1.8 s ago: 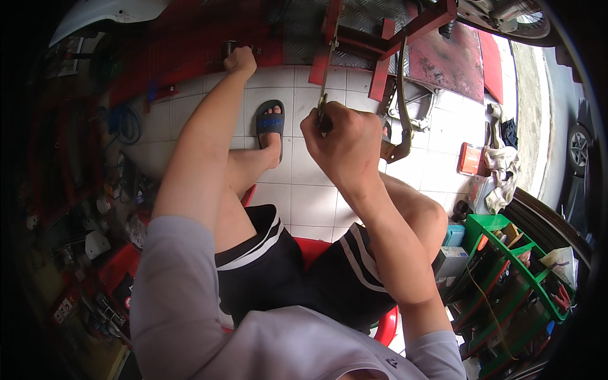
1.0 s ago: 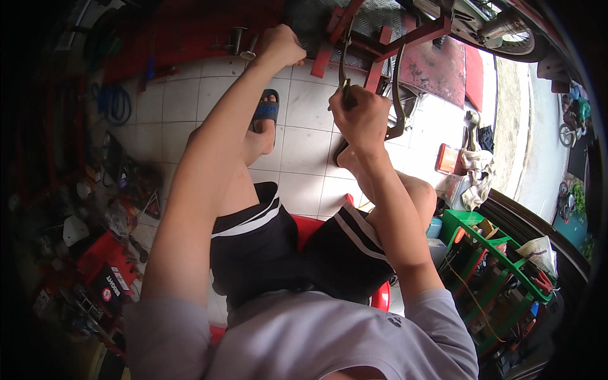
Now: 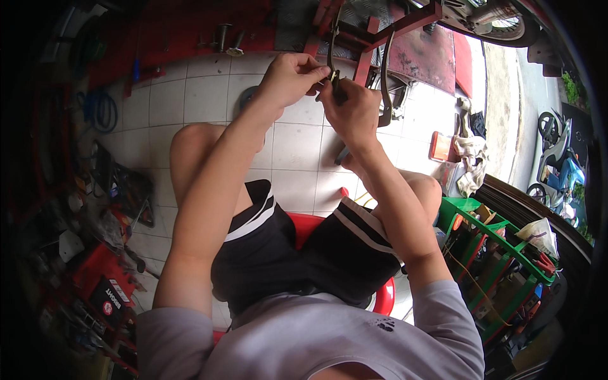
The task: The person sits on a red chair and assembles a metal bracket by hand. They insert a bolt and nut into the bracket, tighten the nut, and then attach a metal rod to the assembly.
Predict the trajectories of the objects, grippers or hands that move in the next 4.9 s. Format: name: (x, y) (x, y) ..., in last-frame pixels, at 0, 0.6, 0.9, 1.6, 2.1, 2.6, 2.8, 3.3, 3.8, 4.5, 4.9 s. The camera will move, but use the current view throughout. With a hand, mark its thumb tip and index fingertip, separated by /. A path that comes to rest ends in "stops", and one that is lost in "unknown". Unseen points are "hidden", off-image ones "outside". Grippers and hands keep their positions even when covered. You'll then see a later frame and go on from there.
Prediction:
brass-colored U-shaped metal bracket: (382, 120) (380, 122) (381, 120) (373, 123) (366, 122) (374, 116) (341, 118) (365, 129) (338, 82) (372, 127) (356, 125)
small metal bolt: (331, 73) (326, 78) (323, 79) hidden hidden hidden hidden hidden hidden hidden (331, 99)
left hand: (328, 70)/(326, 74) (326, 73)/(321, 79) (322, 74)/(316, 78) (305, 98)/(313, 85) (319, 97)/(311, 90) (326, 108)/(316, 100) (330, 111)/(317, 105) (341, 104)/(335, 100) (365, 103)/(365, 100) (348, 110)/(345, 103) (340, 106)/(323, 102)
right hand: (328, 84)/(336, 98) (325, 93)/(330, 100) (321, 96)/(327, 98) (317, 102)/(325, 108) (318, 115)/(324, 115) (335, 121)/(328, 117) (357, 107)/(344, 105) (291, 34)/(285, 37) (263, 33)/(255, 35) (259, 42)/(252, 41) (362, 94)/(362, 90)

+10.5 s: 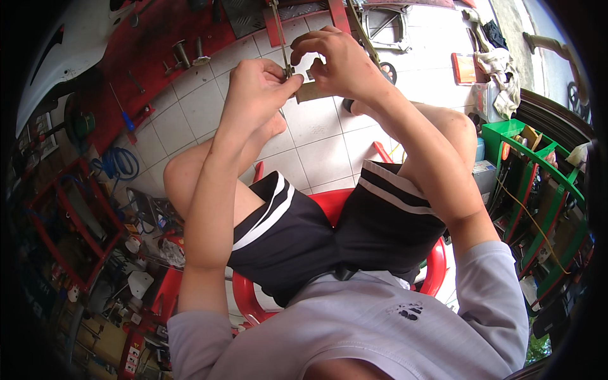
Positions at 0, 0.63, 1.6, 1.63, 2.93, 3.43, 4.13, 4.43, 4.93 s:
brass-colored U-shaped metal bracket: (314, 91) (324, 78) (350, 77) (352, 77) (323, 90) (321, 89) (338, 86) (341, 84) (342, 89)
left hand: (302, 78)/(289, 79) (268, 75)/(259, 68) (283, 73)/(276, 75) (285, 73)/(277, 76) (306, 82)/(292, 82) (306, 84)/(291, 81) (305, 83)/(289, 73) (313, 77)/(291, 68) (222, 46)/(217, 44)
right hand: (318, 69)/(304, 60) (267, 63)/(263, 55) (279, 80)/(290, 57) (279, 80)/(292, 57) (312, 69)/(301, 60) (312, 67)/(300, 60) (352, 12)/(359, 4) (351, 28)/(356, 28) (362, 29)/(362, 41)

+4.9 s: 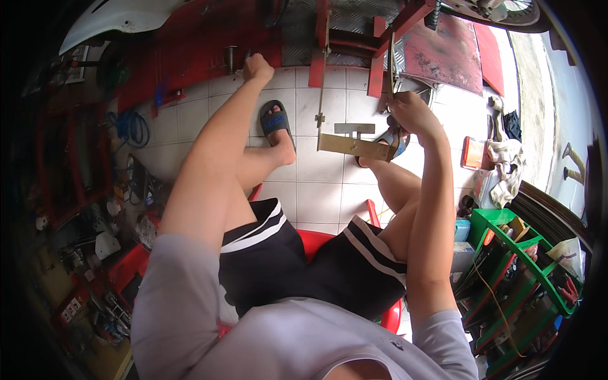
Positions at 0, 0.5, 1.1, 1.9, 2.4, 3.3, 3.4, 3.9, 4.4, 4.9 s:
brass-colored U-shaped metal bracket: (354, 146) (357, 155) (354, 139) (369, 142) (379, 143) (382, 140) stops
small metal nut: hidden hidden (364, 88) (387, 125) stops
left hand: (266, 66)/(263, 62) (258, 53)/(258, 50) (360, 92)/(360, 88) (376, 125)/(385, 124) (387, 129)/(390, 120) (390, 136)/(399, 122) (390, 133)/(397, 121) (388, 130)/(393, 125) stops
right hand: (390, 99)/(386, 110) (394, 98)/(393, 112) (397, 105)/(393, 114) (395, 109)/(390, 118) (392, 108)/(390, 119) (391, 110)/(390, 121) (391, 110)/(389, 121) (391, 108)/(389, 118) (388, 112)/(393, 121) (393, 109)/(393, 120)

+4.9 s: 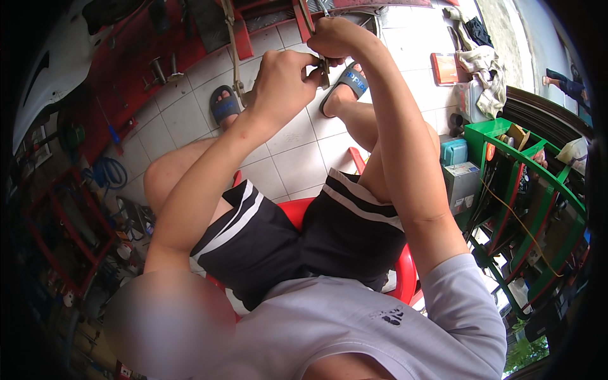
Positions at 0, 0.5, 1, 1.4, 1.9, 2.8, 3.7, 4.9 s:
brass-colored U-shaped metal bracket: (323, 81) (321, 81) (321, 80) (321, 79) (320, 81) (311, 81) stops
left hand: (318, 73)/(320, 62) (319, 70)/(321, 62) (315, 75)/(322, 61) (317, 72)/(320, 63) (315, 74)/(318, 61) (312, 72)/(313, 62) (310, 70)/(310, 65) (300, 71)/(306, 57)

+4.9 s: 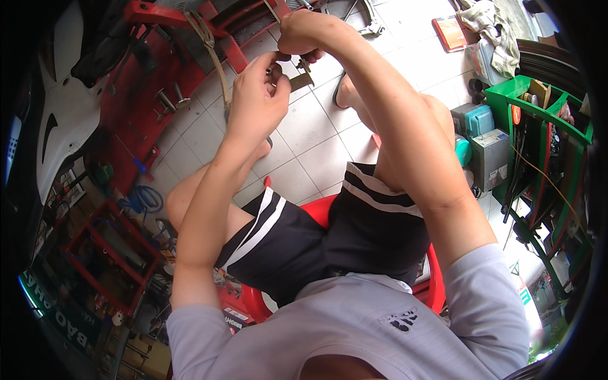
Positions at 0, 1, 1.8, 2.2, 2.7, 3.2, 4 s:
left hand: (285, 74)/(288, 59) (294, 68)/(302, 66) (292, 67)/(295, 69) (294, 69)/(303, 65) (294, 67)/(304, 69) (294, 66)/(305, 73) (296, 73)/(297, 63)

